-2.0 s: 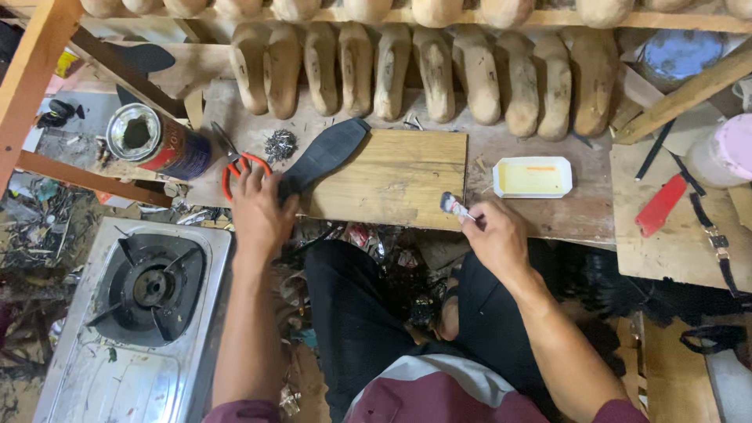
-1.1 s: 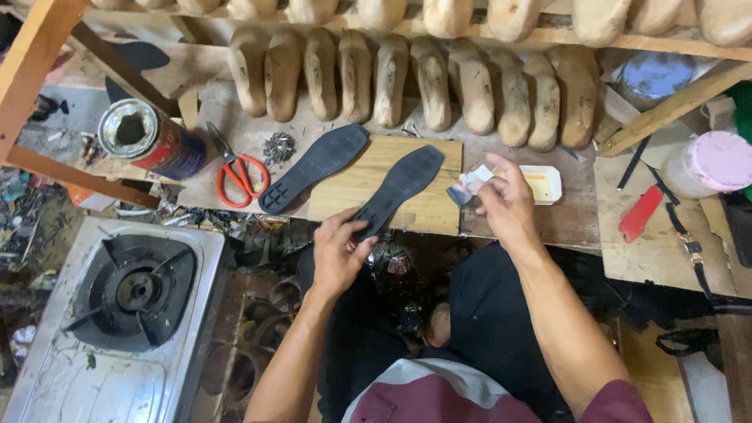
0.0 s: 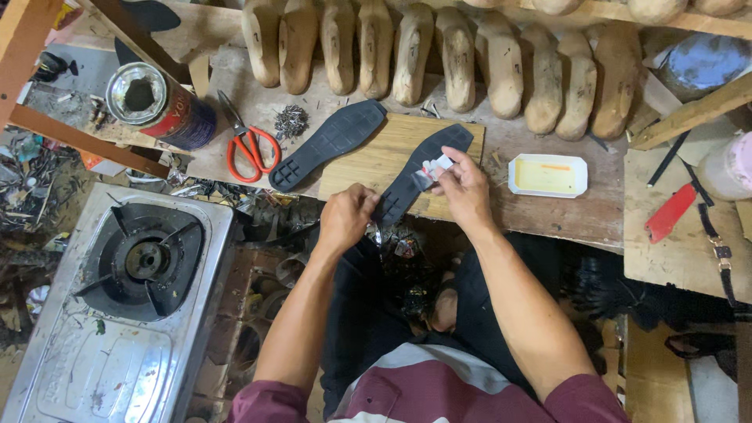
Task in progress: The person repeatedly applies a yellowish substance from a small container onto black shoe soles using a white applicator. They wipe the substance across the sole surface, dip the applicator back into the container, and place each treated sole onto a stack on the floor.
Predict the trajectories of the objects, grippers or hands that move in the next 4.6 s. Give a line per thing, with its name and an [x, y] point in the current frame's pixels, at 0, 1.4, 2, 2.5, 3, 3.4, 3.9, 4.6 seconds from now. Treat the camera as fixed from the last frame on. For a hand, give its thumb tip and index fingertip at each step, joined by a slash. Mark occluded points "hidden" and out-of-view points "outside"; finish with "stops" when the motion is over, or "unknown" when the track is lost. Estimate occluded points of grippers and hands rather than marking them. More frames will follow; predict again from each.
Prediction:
white applicator with dark tip: [432, 172] [463, 176] [448, 160] [497, 152] [561, 165] [552, 169] [549, 170] [528, 156]
left hand: [377, 196]/[371, 196] [390, 228]/[384, 183] [393, 229]/[385, 183] [393, 227]/[387, 184] [393, 226]/[385, 184] [393, 227]/[384, 184] [393, 228]/[385, 185] [391, 233]/[385, 192]
right hand: [435, 165]/[440, 143] [466, 187]/[468, 175] [443, 164]/[448, 153] [487, 161]/[494, 147] [556, 167]/[574, 152] [548, 172]/[561, 161] [545, 173]/[558, 162] [522, 160]/[533, 149]

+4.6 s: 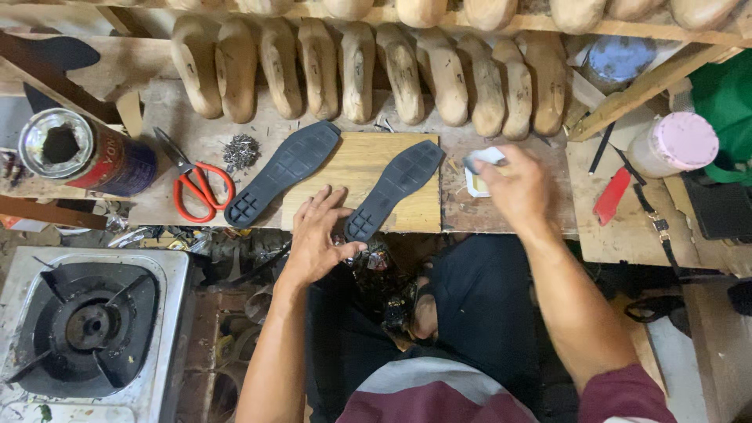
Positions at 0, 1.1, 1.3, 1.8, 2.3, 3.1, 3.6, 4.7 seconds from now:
black shoe sole: [392, 187] [386, 192] [394, 187] [391, 190] [396, 183] [401, 174] stops
white applicator with dark tip: [482, 160] [399, 171] [447, 134] [408, 184] [387, 180] [374, 185] [362, 202] [404, 196]
left hand: [362, 252]/[350, 212] [366, 249]/[352, 211] [366, 250]/[352, 212] [369, 249]/[355, 210] [372, 240]/[353, 206] [358, 233]/[342, 191] [345, 232]/[335, 185] [353, 225]/[336, 183]
right hand: [477, 164]/[486, 152] [399, 173]/[403, 164] [441, 138]/[446, 126] [407, 188]/[411, 181] [391, 178]/[395, 167] [373, 192]/[375, 185] [366, 206]/[369, 204] [409, 200]/[409, 193]

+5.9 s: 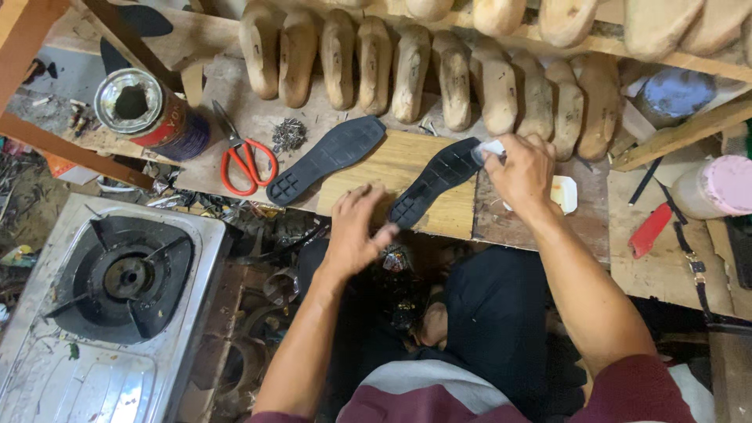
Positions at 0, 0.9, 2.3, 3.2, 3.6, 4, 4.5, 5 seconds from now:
black shoe sole: [434, 182] [423, 201] [492, 316] outside outside stops
white applicator with dark tip: [488, 150] [457, 185] [569, 325] [576, 420] [592, 403] [543, 400] [524, 363] [574, 318]
left hand: [393, 235]/[382, 191] [377, 248]/[366, 219] [386, 191]/[380, 160] [374, 182]/[379, 171] [365, 180]/[365, 167] [385, 164]/[381, 156] [385, 184]/[380, 177] [397, 186]/[398, 181]
right hand: [487, 153]/[494, 140] [459, 186]/[459, 186] [543, 375]/[590, 336] [570, 414]/[596, 409] [591, 393]/[620, 396] [543, 390]/[555, 386] [509, 367]/[516, 358] [572, 332]/[583, 318]

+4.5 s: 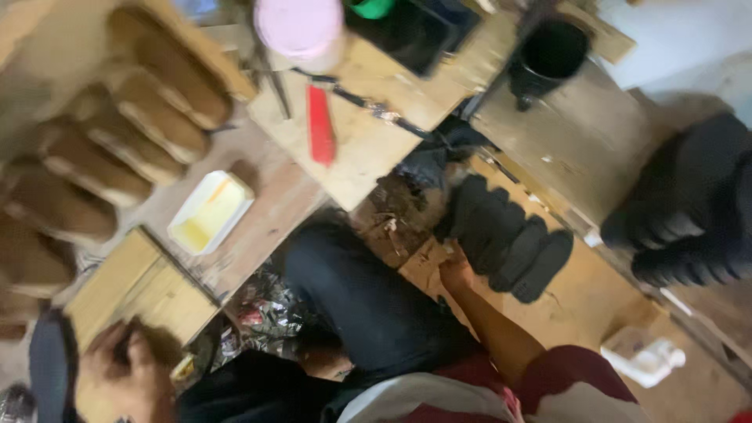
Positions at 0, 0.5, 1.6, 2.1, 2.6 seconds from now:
white applicator with dark tip: [450, 247] [393, 225] [277, 228] hidden hidden
right hand: [438, 268]/[442, 250] [398, 241]/[395, 219] [311, 281]/[301, 263] [295, 273]/[284, 255] [279, 270]/[266, 259]

